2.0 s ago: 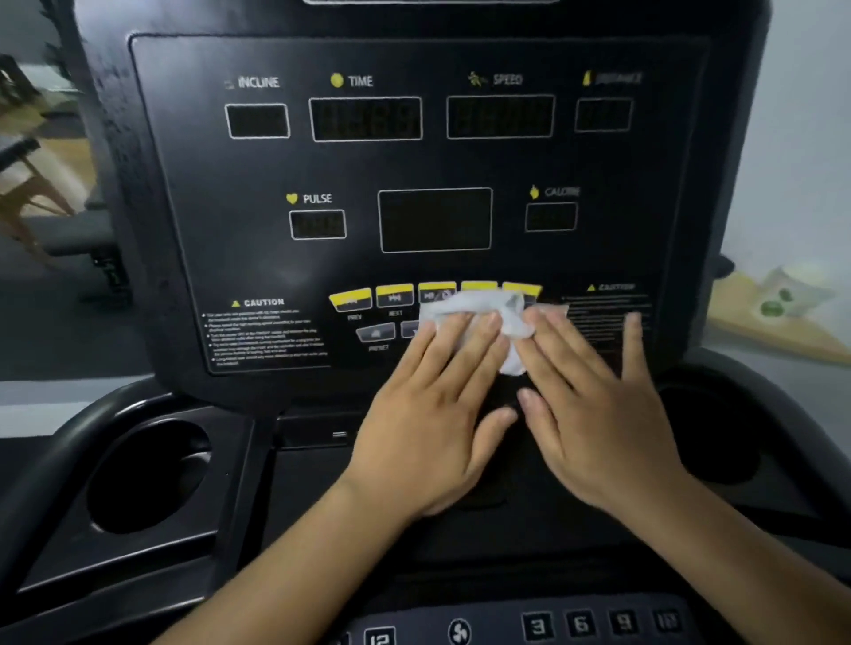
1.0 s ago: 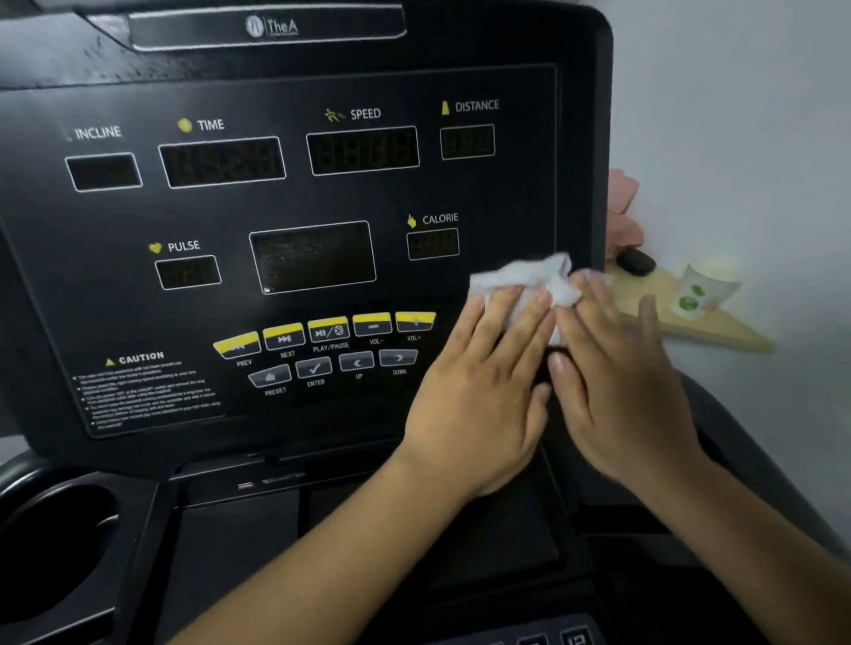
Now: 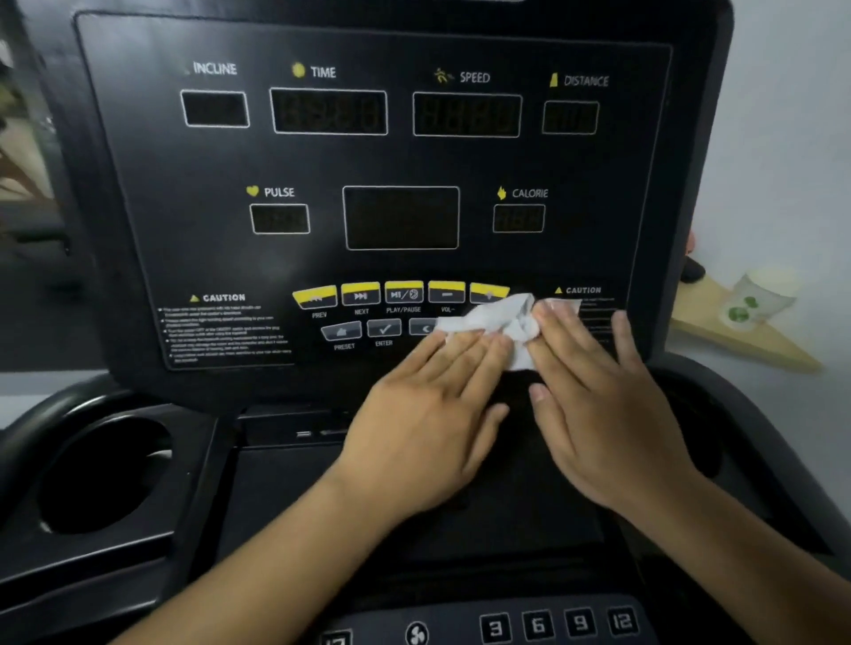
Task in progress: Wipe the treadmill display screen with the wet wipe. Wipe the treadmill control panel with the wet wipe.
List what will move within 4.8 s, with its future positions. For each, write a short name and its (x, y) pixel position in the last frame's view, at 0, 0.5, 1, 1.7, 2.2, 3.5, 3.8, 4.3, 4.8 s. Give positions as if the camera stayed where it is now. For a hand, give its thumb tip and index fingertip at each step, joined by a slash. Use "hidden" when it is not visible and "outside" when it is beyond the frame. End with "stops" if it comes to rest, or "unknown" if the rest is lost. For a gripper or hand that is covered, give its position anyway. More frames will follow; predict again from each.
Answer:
white wet wipe: (505, 323) (340, 372) (173, 332) (71, 57) (200, 346) (245, 535) (261, 502) (264, 538) (270, 485)
left hand: (495, 401)/(494, 339) (339, 444)/(339, 387) (186, 406)/(188, 359) (84, 203)/(117, 108) (178, 431)/(210, 382) (219, 619)/(247, 582) (228, 591)/(234, 568) (234, 599)/(256, 569) (263, 564)/(275, 510)
right hand: (538, 385)/(535, 332) (377, 444)/(378, 381) (211, 418)/(219, 347) (161, 173)/(141, 86) (244, 421)/(228, 358) (231, 630)/(256, 540) (236, 598)/(264, 505) (278, 603)/(288, 546) (284, 531)/(293, 504)

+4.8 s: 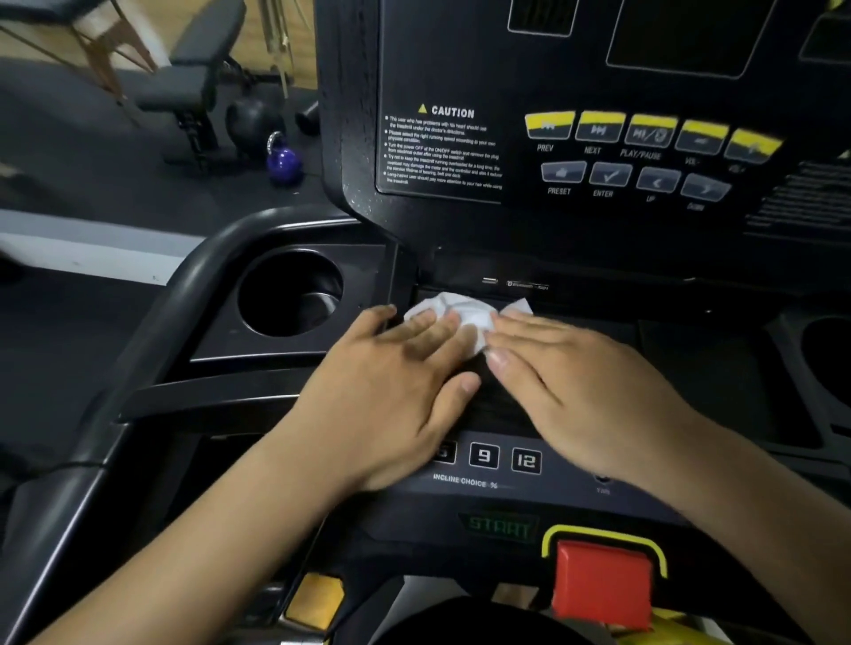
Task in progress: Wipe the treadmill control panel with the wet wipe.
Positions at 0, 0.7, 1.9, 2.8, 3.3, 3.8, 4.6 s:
white wet wipe: (467, 317) (458, 338) (468, 342) (467, 315) (437, 362) (512, 376) (666, 395)
left hand: (466, 379)/(453, 347) (444, 380)/(455, 365) (462, 382)/(445, 370) (459, 352)/(438, 326) (427, 403)/(421, 398) (514, 426)/(484, 403) (667, 452)/(629, 424)
right hand: (499, 351)/(478, 342) (484, 352)/(456, 346) (462, 389)/(490, 375) (467, 348)/(478, 311) (438, 413)/(428, 363) (551, 442)/(508, 376) (750, 426)/(677, 415)

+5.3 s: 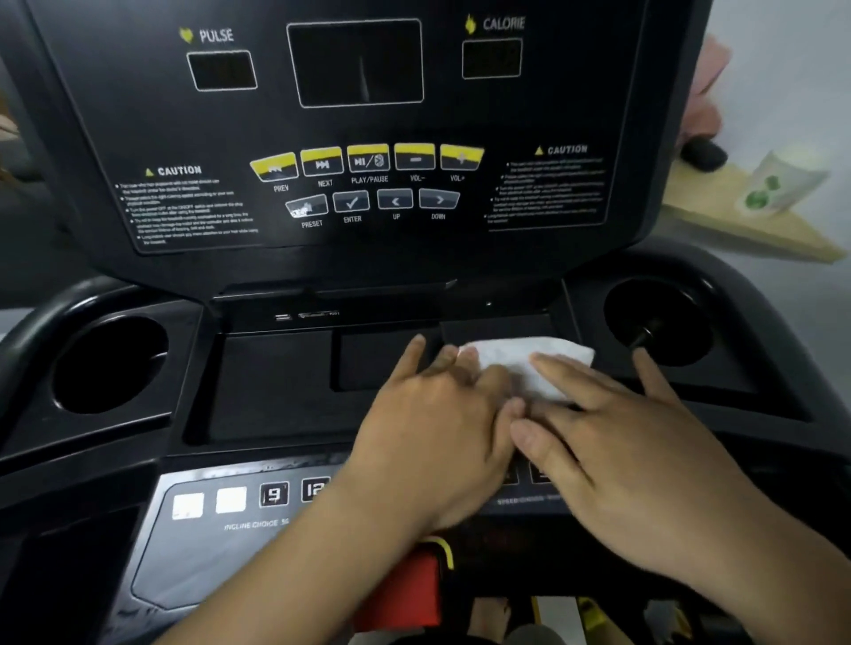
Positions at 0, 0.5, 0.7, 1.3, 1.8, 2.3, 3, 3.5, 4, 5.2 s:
white wet wipe: (524, 362) (502, 321) (508, 360) (504, 320) (522, 361) (539, 382) (564, 338) (586, 378) (432, 410) (183, 352)
left hand: (506, 400)/(480, 393) (514, 379)/(485, 368) (508, 421)/(487, 404) (528, 376)/(511, 320) (558, 426)/(536, 376) (556, 452)/(539, 381) (610, 408)/(583, 333) (619, 425)/(611, 388) (434, 465)/(420, 429) (164, 393)/(213, 378)
right hand: (525, 412)/(494, 380) (514, 363)/(501, 321) (529, 414)/(501, 377) (526, 360)/(500, 317) (552, 399)/(520, 372) (593, 461)/(544, 377) (590, 371)/(549, 350) (625, 409)/(581, 373) (461, 506)/(444, 440) (208, 391)/(219, 387)

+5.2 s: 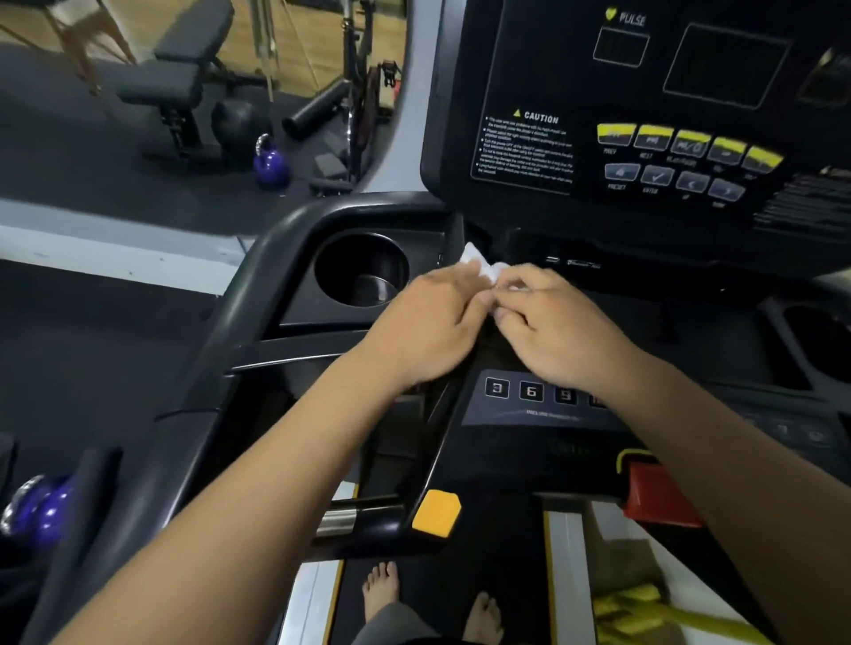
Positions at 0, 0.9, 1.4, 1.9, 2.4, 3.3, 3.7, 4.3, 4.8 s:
white wet wipe: (483, 267) (491, 355) (486, 398) (482, 413) (485, 407) (484, 461) (503, 471) (504, 428) (543, 420)
left hand: (484, 294)/(488, 296) (506, 415)/(487, 361) (492, 470)/(465, 415) (485, 494)/(468, 444) (509, 476)/(482, 419) (484, 494)/(470, 519) (443, 467)/(464, 451) (486, 457)/(469, 426) (492, 409)/(514, 418)
right hand: (499, 304)/(483, 306) (524, 393)/(492, 344) (539, 477)/(499, 401) (535, 470)/(501, 405) (537, 465)/(507, 397) (534, 495)/(500, 451) (494, 433)/(479, 424) (528, 426)/(528, 422) (559, 361)/(574, 345)

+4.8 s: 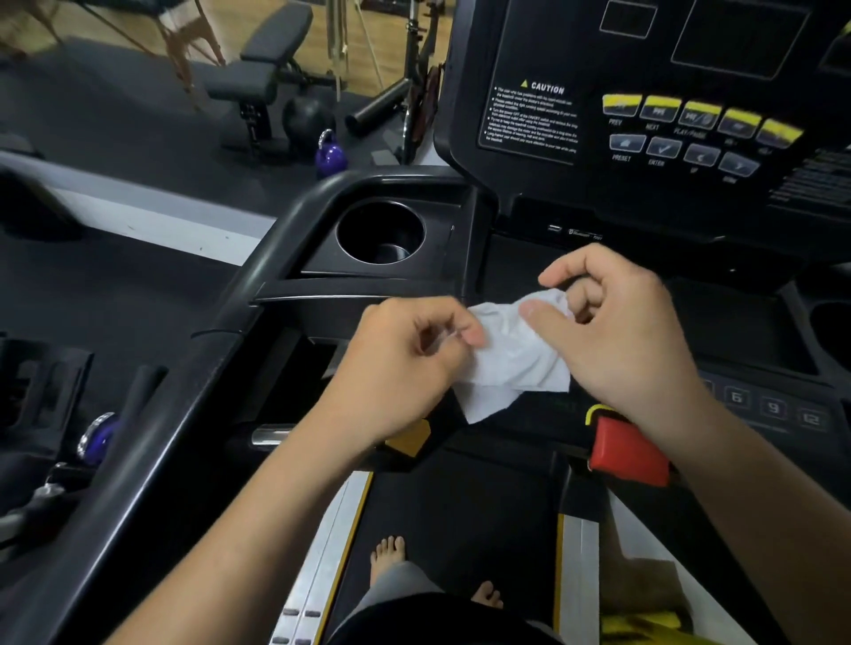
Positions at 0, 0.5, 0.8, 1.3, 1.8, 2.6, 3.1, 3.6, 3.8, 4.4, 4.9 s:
white wet wipe: (507, 354) (474, 337) (488, 360) (477, 308) (456, 341) (474, 325) (467, 374) (516, 352) (536, 332) (567, 357) (600, 328)
left hand: (462, 340)/(479, 348) (455, 344)/(467, 328) (475, 409)/(471, 370) (477, 393)/(472, 339) (446, 410)/(459, 381) (477, 399)/(460, 337) (478, 461)/(459, 394) (542, 428)/(522, 362) (555, 411)/(538, 346) (537, 473)/(553, 376) (573, 440)/(595, 342)
right hand: (529, 303)/(542, 287) (490, 349)/(499, 303) (516, 366)/(511, 341) (492, 386)/(487, 330) (473, 438)/(459, 369) (489, 414)/(476, 350) (482, 491)/(468, 410) (538, 434)/(523, 382) (546, 428)/(536, 366) (584, 428)/(575, 378) (611, 401)/(603, 355)

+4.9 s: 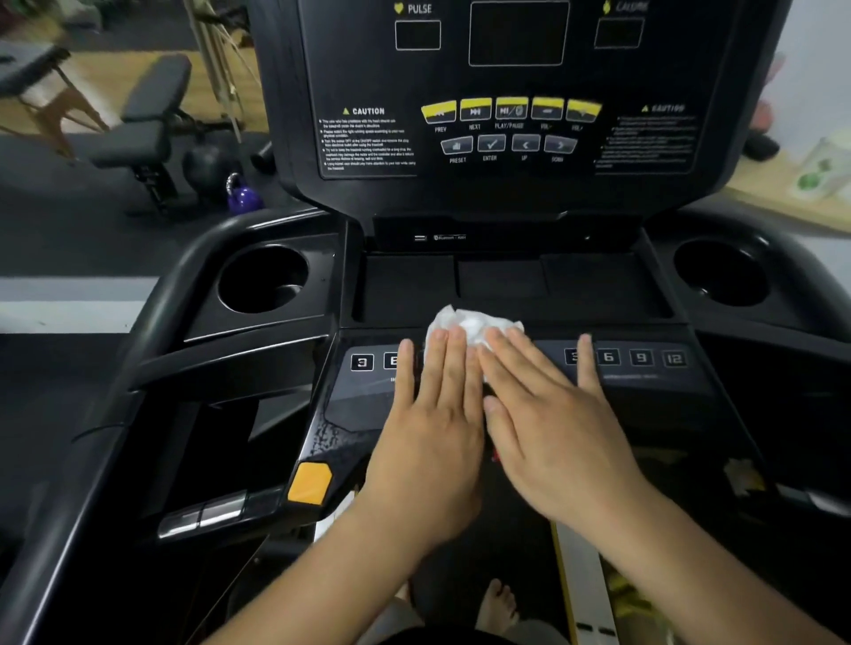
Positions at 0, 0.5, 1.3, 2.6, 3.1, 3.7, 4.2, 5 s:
white wet wipe: (472, 327) (437, 364) (312, 354) (545, 344) (695, 336) (723, 410) (743, 433) (750, 437)
left hand: (478, 439)/(468, 342) (439, 452)/(423, 382) (375, 467)/(323, 355) (548, 471)/(525, 379) (734, 472)/(711, 342) (720, 558)/(697, 439) (712, 578)/(719, 456) (719, 519)/(733, 436)
right hand: (491, 396)/(484, 350) (450, 446)/(443, 390) (328, 408)/(322, 365) (552, 426)/(544, 367) (709, 409)/(690, 358) (752, 470)/(724, 411) (762, 490)/(759, 427) (751, 515)/(753, 463)

